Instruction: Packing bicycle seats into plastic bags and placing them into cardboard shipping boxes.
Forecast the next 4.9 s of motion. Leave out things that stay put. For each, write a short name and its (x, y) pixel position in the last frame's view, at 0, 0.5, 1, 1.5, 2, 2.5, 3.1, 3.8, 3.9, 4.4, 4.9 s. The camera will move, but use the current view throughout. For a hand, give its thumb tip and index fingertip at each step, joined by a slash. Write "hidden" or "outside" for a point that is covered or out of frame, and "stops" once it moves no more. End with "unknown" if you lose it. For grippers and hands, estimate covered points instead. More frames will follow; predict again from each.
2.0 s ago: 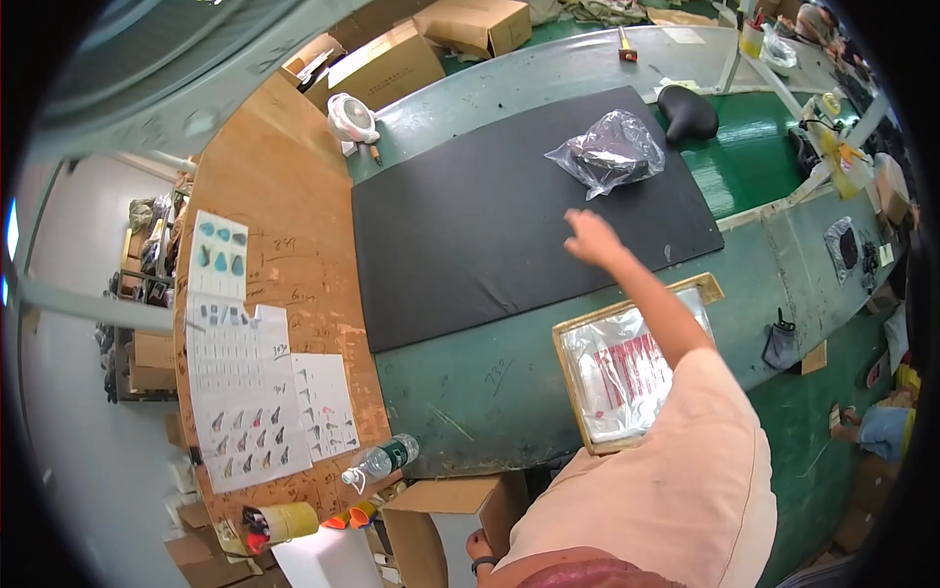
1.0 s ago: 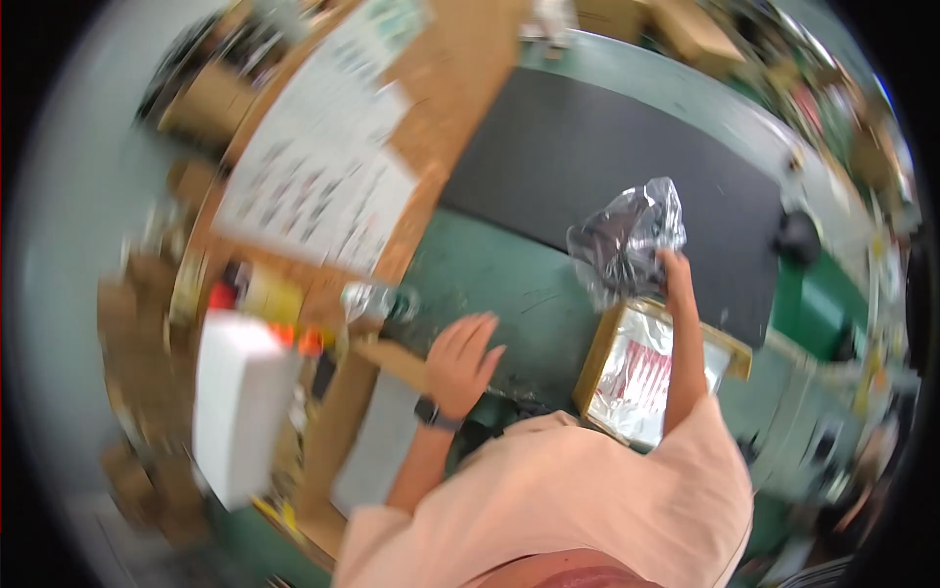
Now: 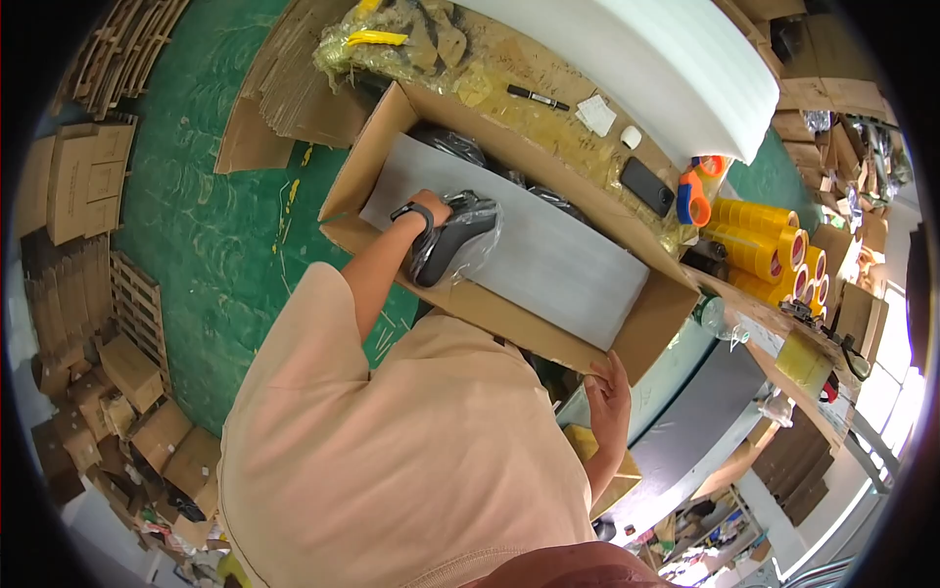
black bicycle seat in plastic bag: (452, 238) (443, 208) (424, 181) stops
black bicycle seat: (599, 537) (599, 537) (599, 537) (599, 537) (599, 537) (599, 537) (599, 537) (590, 536) (569, 536) (506, 533) (492, 521)
left hand: (449, 211)/(430, 201) (451, 209)/(475, 213) (459, 240)/(472, 244) (532, 475)/(552, 486) (495, 527)/(507, 530) (580, 508)/(593, 506) (577, 512)/(580, 505) (580, 511)/(582, 506) (578, 510)/(581, 504) (550, 510)/(558, 511) (533, 495)/(542, 490)
right hand: (592, 379)/(614, 354) (570, 403)/(597, 386) (522, 408)/(552, 395) (497, 451)/(507, 451) (369, 446)/(366, 443) (479, 506)/(479, 503) (575, 535)/(568, 532) (574, 535)/(577, 542) (553, 534)/(556, 542) (483, 543)/(483, 541) (480, 520)/(472, 510)

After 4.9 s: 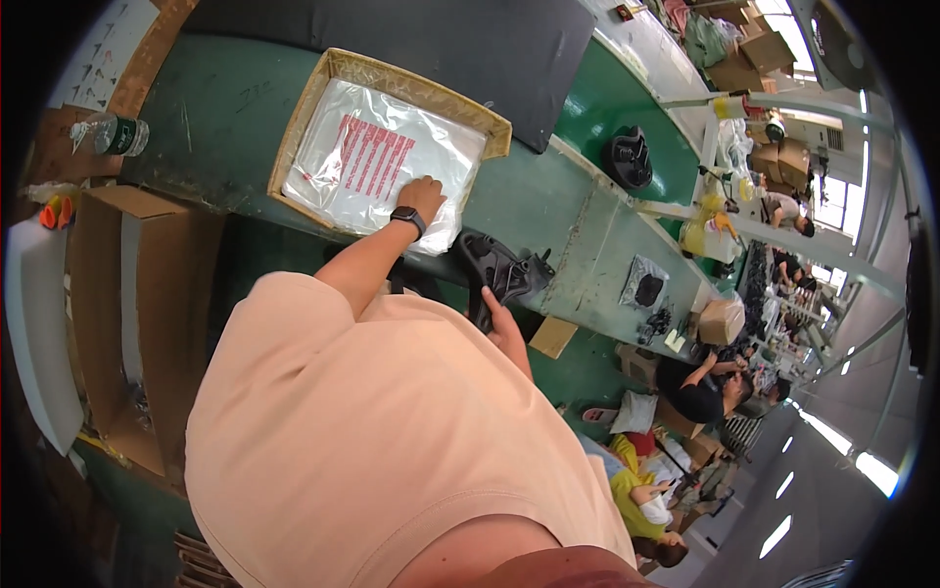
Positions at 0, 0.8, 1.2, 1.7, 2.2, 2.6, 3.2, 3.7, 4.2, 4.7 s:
black bicycle seat: (491, 269) (502, 226) (443, 166) (432, 162) (402, 143) (519, 142) (361, 37) stops
black bicycle seat: (627, 157) (627, 157) (627, 157) (627, 157) (627, 157) (627, 157) (600, 134) (551, 174) (485, 261) (489, 265)
clear plastic bag with red print: (382, 162) (382, 163) (372, 167) (373, 163) (405, 148) (542, 128) (361, 35) stops
left hand: (445, 202)/(435, 189) (406, 168)/(408, 174) (380, 153)/(384, 155) (375, 127)/(370, 133) (478, 209)/(489, 200) (530, 164)/(544, 150) (444, 6)/(444, 5) (439, 193)/(430, 188) (405, 195)/(408, 177) (413, 251)/(414, 243)
right hand: (485, 288)/(475, 295) (487, 265)/(465, 252) (417, 223)/(453, 183) (413, 218)/(457, 177) (422, 217)/(437, 179) (513, 196)/(519, 181) (599, 128)/(621, 134) (555, 152)/(565, 164) (511, 229)/(530, 239) (502, 238)/(506, 242)

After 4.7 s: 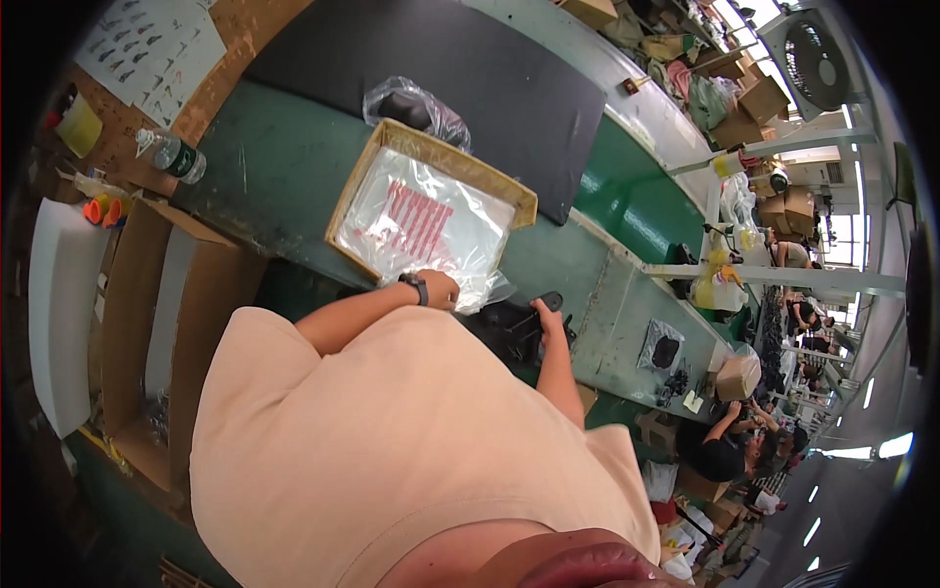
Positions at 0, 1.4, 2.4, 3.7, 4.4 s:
black bicycle seat: (517, 329) (510, 357) (187, 369) (165, 361) (165, 361)
clear plastic bag with red print: (430, 235) (416, 314) (193, 340) (165, 359) (165, 359)
left hand: (451, 308)/(452, 301) (465, 376)/(458, 371) (183, 400)/(179, 398) (175, 412)/(168, 393) unknown
right hand: (531, 302)/(534, 307) (488, 417)/(467, 383) (244, 416)/(220, 381) (180, 356)/(168, 334) (411, 121)/(435, 110)

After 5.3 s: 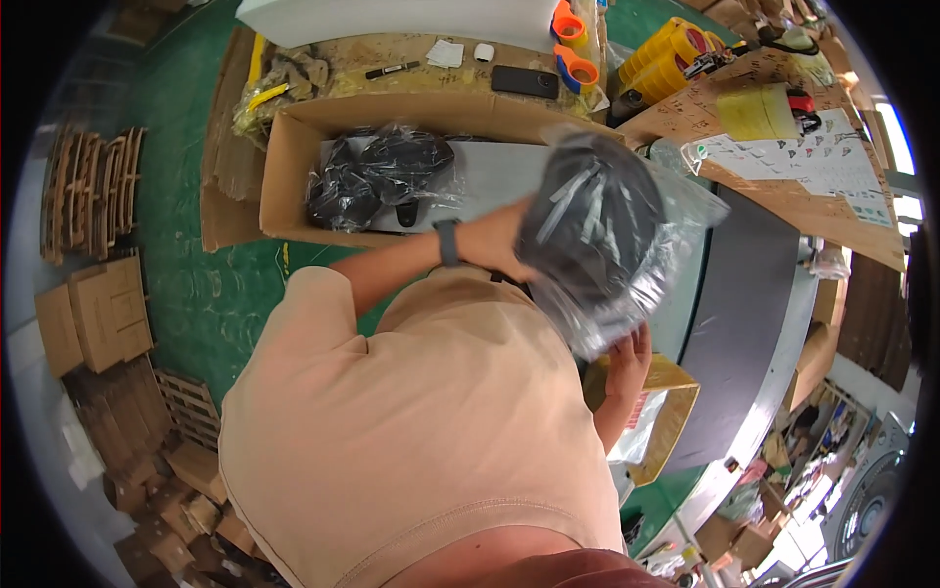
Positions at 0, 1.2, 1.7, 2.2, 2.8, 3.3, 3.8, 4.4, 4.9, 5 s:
black bicycle seat: (590, 220) (509, 253) hidden hidden hidden hidden hidden hidden hidden hidden
black bicycle seat: (625, 534) (625, 534) (625, 534) (625, 534) (642, 508) (588, 487) (586, 484) (560, 489) (569, 491) (575, 495)
clear plastic bag with red print: (609, 243) (514, 254) hidden hidden hidden hidden hidden hidden hidden hidden
left hand: (535, 279)/(563, 205) (577, 336)/(598, 328) (642, 462)/(664, 461) (648, 449)/(647, 444) (648, 452)/(648, 449) (646, 453)/(662, 457) (607, 429)/(610, 419) (598, 449)/(600, 440) stops
right hand: (626, 333)/(638, 315) (527, 402)/(550, 394) (577, 479)/(591, 477) (612, 495)/(618, 494) (650, 505)/(641, 506) (566, 505)/(564, 493) (559, 481)/(564, 496) (548, 492)/(544, 485) (569, 495)/(561, 486) (574, 499)/(566, 489)

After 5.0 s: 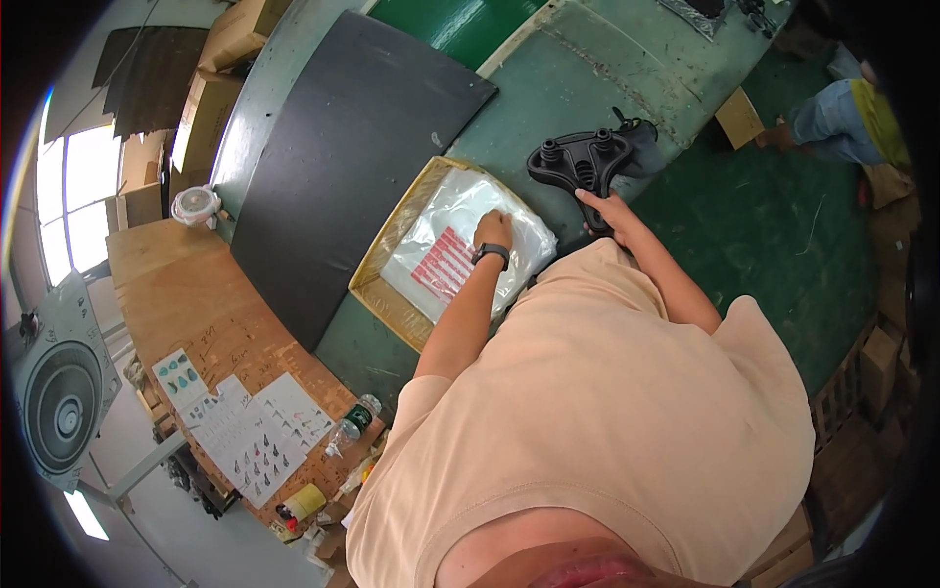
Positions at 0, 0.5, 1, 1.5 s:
black bicycle seat: (580, 166) (574, 163) (557, 171) (538, 162)
left hand: (509, 213)/(501, 220) (503, 214)/(501, 218) (482, 221)/(487, 229) (479, 237)/(479, 240)
right hand: (579, 189)/(585, 189) (576, 192)/(585, 193) (575, 215)/(593, 170) (567, 200)/(559, 194)

